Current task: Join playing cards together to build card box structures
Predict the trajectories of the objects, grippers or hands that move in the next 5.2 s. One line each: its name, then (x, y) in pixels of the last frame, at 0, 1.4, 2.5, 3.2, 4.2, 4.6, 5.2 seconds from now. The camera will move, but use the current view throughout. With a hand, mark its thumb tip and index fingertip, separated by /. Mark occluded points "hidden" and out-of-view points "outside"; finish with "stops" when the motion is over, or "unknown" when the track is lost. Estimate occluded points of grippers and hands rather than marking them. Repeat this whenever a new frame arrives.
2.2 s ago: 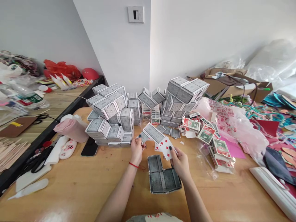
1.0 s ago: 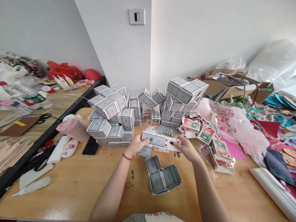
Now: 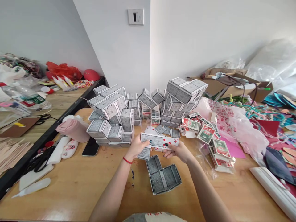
left hand: (152, 141)/(149, 137) (151, 143)/(147, 139) (148, 145)/(147, 129) (153, 147)/(154, 139) (156, 146)/(158, 141) stops
right hand: (167, 144)/(166, 148) (163, 147)/(163, 149) (170, 145)/(168, 136) (169, 145)/(168, 145) stops

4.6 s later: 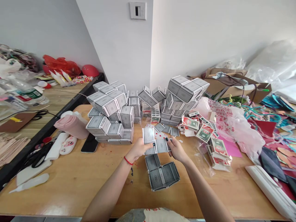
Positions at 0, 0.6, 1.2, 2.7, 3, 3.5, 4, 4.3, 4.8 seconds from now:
right hand: (167, 139)/(168, 144) (166, 139)/(168, 143) (169, 136)/(171, 140) (163, 143)/(166, 142) (169, 137)/(168, 140) (164, 141)/(165, 141) (163, 141)/(165, 142) (163, 141)/(164, 143) (174, 137)/(168, 136)

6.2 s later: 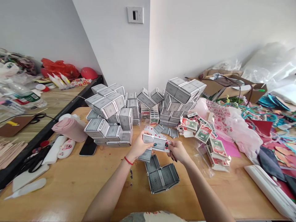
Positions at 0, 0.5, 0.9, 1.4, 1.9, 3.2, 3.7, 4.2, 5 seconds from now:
joined grey-backed playing cards: (152, 144) (151, 146) (151, 145) (153, 140) (150, 137) (154, 140) (148, 138) (150, 138) (149, 135)
left hand: (155, 144)/(151, 136) (155, 145)/(149, 138) (154, 143)/(149, 136) (152, 143)/(154, 138) (135, 130)/(142, 122) (143, 127)/(148, 131) (136, 126)/(141, 131) (141, 125)/(143, 131) (140, 122)/(142, 129)
right hand: (166, 145)/(168, 150) (163, 145)/(165, 151) (164, 143)/(166, 150) (166, 142)/(165, 136) (155, 149)/(155, 149) (151, 144)/(150, 143) (151, 153)/(151, 155) (151, 154)/(153, 161) (151, 154)/(151, 159)

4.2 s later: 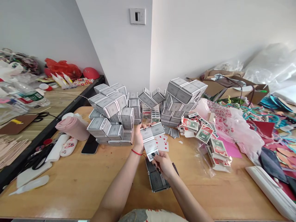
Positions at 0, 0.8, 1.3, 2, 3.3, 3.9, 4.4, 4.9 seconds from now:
joined grey-backed playing cards: (151, 137) (151, 134) (156, 127) (158, 142) (157, 147) (163, 136) (162, 137) (164, 138)
left hand: (142, 124)/(145, 130) (142, 121)/(143, 128) (140, 121)/(145, 118) (153, 141)/(153, 133) (151, 136)/(148, 130) (148, 135)/(146, 139) (148, 136)/(146, 145) (148, 137)/(147, 146)
right hand: (152, 153)/(154, 160) (153, 152)/(152, 158) (160, 146)/(159, 152) (167, 135)/(164, 133) (170, 138)/(166, 134) (165, 143)/(164, 139) (162, 143)/(161, 139) (162, 144)/(162, 140)

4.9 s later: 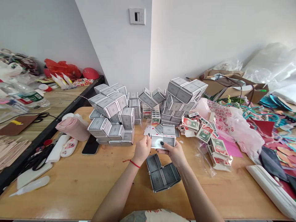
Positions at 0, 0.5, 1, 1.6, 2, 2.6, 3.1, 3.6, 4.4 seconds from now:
joined grey-backed playing cards: (164, 138) (164, 137) (165, 137) (163, 138) (160, 137) (163, 137) (151, 130) stops
left hand: (149, 137)/(148, 146) (149, 138)/(150, 145) (152, 142)/(153, 138) (151, 143)/(154, 143) (149, 138)/(149, 142) (151, 137)/(149, 147) (139, 131)/(140, 137) stops
right hand: (163, 143)/(163, 139) (162, 143)/(164, 139) (161, 142)/(165, 139) (161, 144)/(163, 140) (157, 143)/(161, 139) (159, 143)/(160, 140) (168, 141)/(166, 138) (164, 147)/(164, 146) (162, 145)/(160, 147)

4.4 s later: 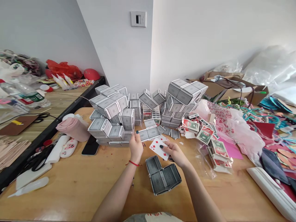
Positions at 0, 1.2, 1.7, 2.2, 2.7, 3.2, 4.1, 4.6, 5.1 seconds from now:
joined grey-backed playing cards: (149, 131) (151, 133) (151, 142) (152, 147) (153, 147) (154, 146) (154, 147) stops
red diamond playing card: (160, 149) (162, 143) (167, 146) (167, 147) (167, 146) (167, 143) (167, 144) (166, 145) (168, 146)
left hand: (138, 133)/(140, 140) (142, 139)/(144, 144) (144, 139)/(145, 131) (151, 141)/(149, 138) (151, 140)/(149, 136) (152, 140)/(150, 136) (154, 143)/(148, 136) (154, 144)/(148, 137) (156, 144)/(150, 137)
right hand: (162, 146)/(160, 148) (163, 140)/(163, 144) (168, 143)/(166, 144) (165, 144)/(165, 147) (167, 143)/(168, 145) (167, 142)/(168, 149) (165, 143)/(167, 150) (165, 143)/(168, 153) (166, 144)/(168, 153)

